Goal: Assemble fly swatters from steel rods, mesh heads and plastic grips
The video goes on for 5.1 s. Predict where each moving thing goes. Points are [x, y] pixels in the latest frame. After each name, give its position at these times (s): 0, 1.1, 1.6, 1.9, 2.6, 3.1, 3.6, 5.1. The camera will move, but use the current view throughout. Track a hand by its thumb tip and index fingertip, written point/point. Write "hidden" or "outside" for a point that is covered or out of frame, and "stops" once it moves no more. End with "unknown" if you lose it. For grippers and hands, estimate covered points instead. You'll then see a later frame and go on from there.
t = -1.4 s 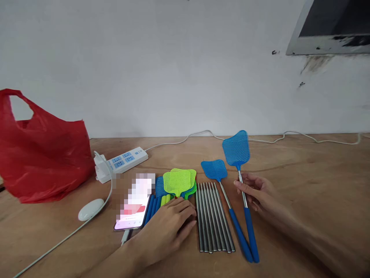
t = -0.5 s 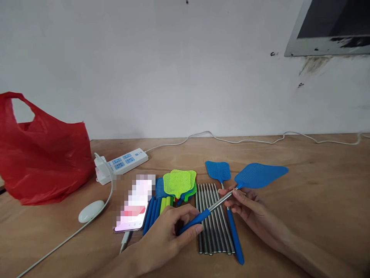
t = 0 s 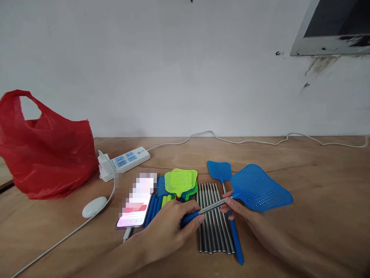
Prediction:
blue mesh swatter head: [260, 189] [280, 187] [273, 185] [267, 181] [258, 180] [265, 180] [258, 168] [247, 166]
telescopic steel rod: [213, 206] [221, 209] [219, 203] [218, 198] [218, 200] [226, 205] [226, 201] [232, 215]
blue plastic grip: [188, 219] [191, 223] [181, 219] [185, 211] [196, 212] [190, 209] [183, 207] [110, 195]
left hand: [204, 217]/[198, 226] [200, 220]/[193, 227] [184, 224]/[179, 228] [189, 215]/[187, 218] [200, 216]/[197, 218] unknown
right hand: [228, 195]/[224, 195] [249, 193]/[245, 196] [259, 180]/[251, 189] [253, 182]/[257, 196] [234, 186]/[225, 192] [233, 192]/[225, 199] [239, 174]/[235, 187] [234, 178]/[235, 193]

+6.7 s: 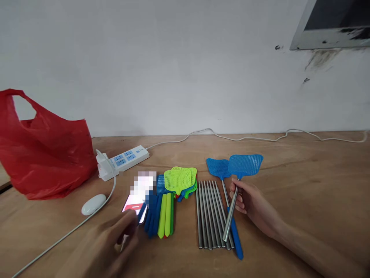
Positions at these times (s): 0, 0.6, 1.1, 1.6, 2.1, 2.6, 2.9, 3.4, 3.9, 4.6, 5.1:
blue mesh swatter head: [245, 164] [246, 165] [215, 166] [198, 195] [189, 185] [189, 210] [200, 187] [184, 176] [187, 176] stops
telescopic steel rod: [231, 214] [231, 214] [266, 223] [268, 240] [259, 232] [257, 227] [259, 221] [261, 220] [259, 224] stops
blue plastic grip: [141, 212] [151, 205] hidden hidden hidden hidden hidden hidden hidden hidden hidden
left hand: [142, 230]/[133, 240] [154, 217]/[144, 229] [172, 196]/[174, 189] [180, 187]/[184, 191] [178, 172]/[177, 180] [187, 187]/[188, 187] [187, 187]/[190, 183] [177, 177]/[178, 177] [172, 181]/[176, 180] [180, 187]/[182, 178] [186, 197]/[189, 185]
right hand: [231, 177]/[233, 192] [231, 177]/[233, 192] [231, 184]/[238, 201] [224, 209]/[242, 232] [220, 204]/[243, 225] [223, 196]/[210, 210] [226, 187]/[213, 193] [232, 185]/[222, 195] [229, 185]/[222, 199] [233, 182]/[229, 202] [234, 181]/[229, 203]

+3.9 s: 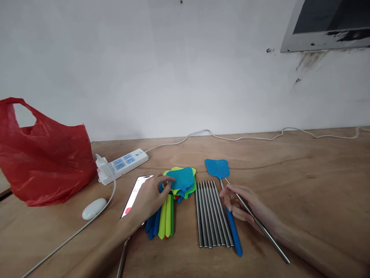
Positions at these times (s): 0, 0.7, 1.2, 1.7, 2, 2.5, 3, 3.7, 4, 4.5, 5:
telescopic steel rod: [256, 220] [257, 219] [259, 221] [252, 221] [249, 219] [215, 192] [208, 202] [214, 211] [211, 214] [220, 223] [242, 208]
left hand: [171, 182]/[176, 181] [179, 188]/[182, 180] [186, 197]/[188, 186] [185, 198]/[189, 188] [186, 198]/[189, 187] [194, 209]/[193, 210] [194, 212]/[188, 215] [184, 225]/[175, 238] [180, 226]/[171, 236] [203, 232]/[197, 242] [204, 218]/[201, 226]
right hand: [227, 184]/[220, 198] [230, 181]/[227, 200] [231, 180]/[227, 201] [231, 178]/[230, 197] [234, 179]/[230, 193] [232, 182]/[226, 184] [221, 196]/[221, 199] [245, 202]/[242, 211] [254, 205]/[250, 213] [245, 214]/[248, 229] [243, 167]/[242, 179]

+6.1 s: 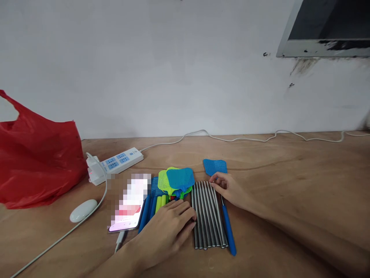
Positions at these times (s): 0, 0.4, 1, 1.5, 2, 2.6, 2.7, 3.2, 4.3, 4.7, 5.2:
blue mesh swatter head: [215, 167] [215, 167] [209, 168] [212, 168] [209, 159] [243, 151] [240, 156] [256, 169] [267, 172] [258, 184] [253, 179]
telescopic steel rod: [222, 198] [222, 198] [218, 192] [224, 191] [229, 179] [237, 178] [234, 184] [231, 195] [218, 199] [215, 208] [212, 199]
blue plastic grip: [229, 230] [229, 230] [233, 232] [242, 231] [257, 213] [220, 208] [213, 216] [197, 214] [173, 224] [189, 225] [190, 214]
left hand: [193, 223]/[195, 229] [192, 224]/[195, 229] [193, 225]/[196, 230] [193, 223]/[194, 229] [193, 223]/[194, 229] [192, 216]/[193, 223] [194, 216]/[194, 223] [197, 223]/[191, 231] [185, 222]/[179, 236] [199, 221]/[194, 234] [191, 216]/[191, 226]
right hand: [211, 184]/[212, 185] [215, 188]/[215, 189] [222, 199]/[223, 196] [228, 199]/[232, 201] [230, 185]/[234, 190] [231, 176]/[226, 183] [228, 181]/[221, 184] [234, 179]/[230, 181] [240, 178]/[240, 182] [228, 195]/[220, 197] [231, 183]/[222, 187]

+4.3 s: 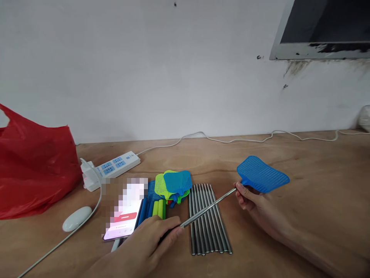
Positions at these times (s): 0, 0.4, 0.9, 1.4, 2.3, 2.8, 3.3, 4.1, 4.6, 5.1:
blue mesh swatter head: [262, 175] [254, 187] [250, 183] [256, 178] [247, 165] [218, 162] [196, 180] [170, 192] [189, 196] [190, 174]
telescopic steel rod: [209, 207] [208, 216] [210, 205] [217, 209] [220, 212] [252, 223] [253, 227] [221, 201] [247, 220] [244, 217]
blue plastic grip: [169, 232] [185, 232] [187, 220] [197, 227] [151, 203] [152, 206] hidden hidden hidden hidden
left hand: [182, 228]/[177, 243] [196, 226]/[191, 240] [188, 222]/[188, 232] [192, 224]/[185, 251] [153, 206]/[149, 194] [157, 206]/[155, 197] [171, 203]/[175, 186] [166, 183]/[167, 192] [178, 186]/[175, 175] [176, 183]/[180, 183]
right hand: [237, 181]/[237, 184] [224, 199]/[217, 201] [228, 187]/[220, 191] [233, 187]/[229, 193] [229, 179]/[227, 191] [226, 179]/[234, 197] [218, 195]/[230, 213] [218, 200]/[243, 220] [216, 190]/[205, 200] [217, 188]/[207, 189]

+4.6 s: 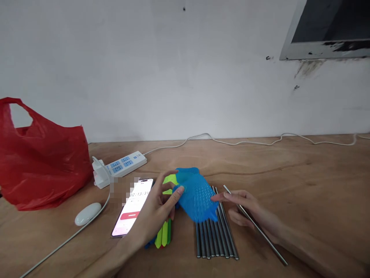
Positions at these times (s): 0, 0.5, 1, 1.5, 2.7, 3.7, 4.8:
blue mesh swatter head: [195, 197] [196, 175] [178, 177] stops
telescopic steel rod: [254, 225] [251, 221] [255, 222] [255, 221] [247, 221] [242, 216] [216, 211]
left hand: [184, 187]/[181, 175] [181, 183]/[186, 183] [170, 180]/[170, 181] [179, 188]/[180, 181] [195, 206]/[192, 189] [195, 205]/[194, 189] [203, 223]/[199, 233]
right hand: [222, 192]/[211, 202] [223, 190]/[212, 191] [227, 192]/[221, 195] [227, 191]/[221, 194] [234, 179]/[231, 198] [236, 178]/[235, 190] [225, 195]/[239, 226]

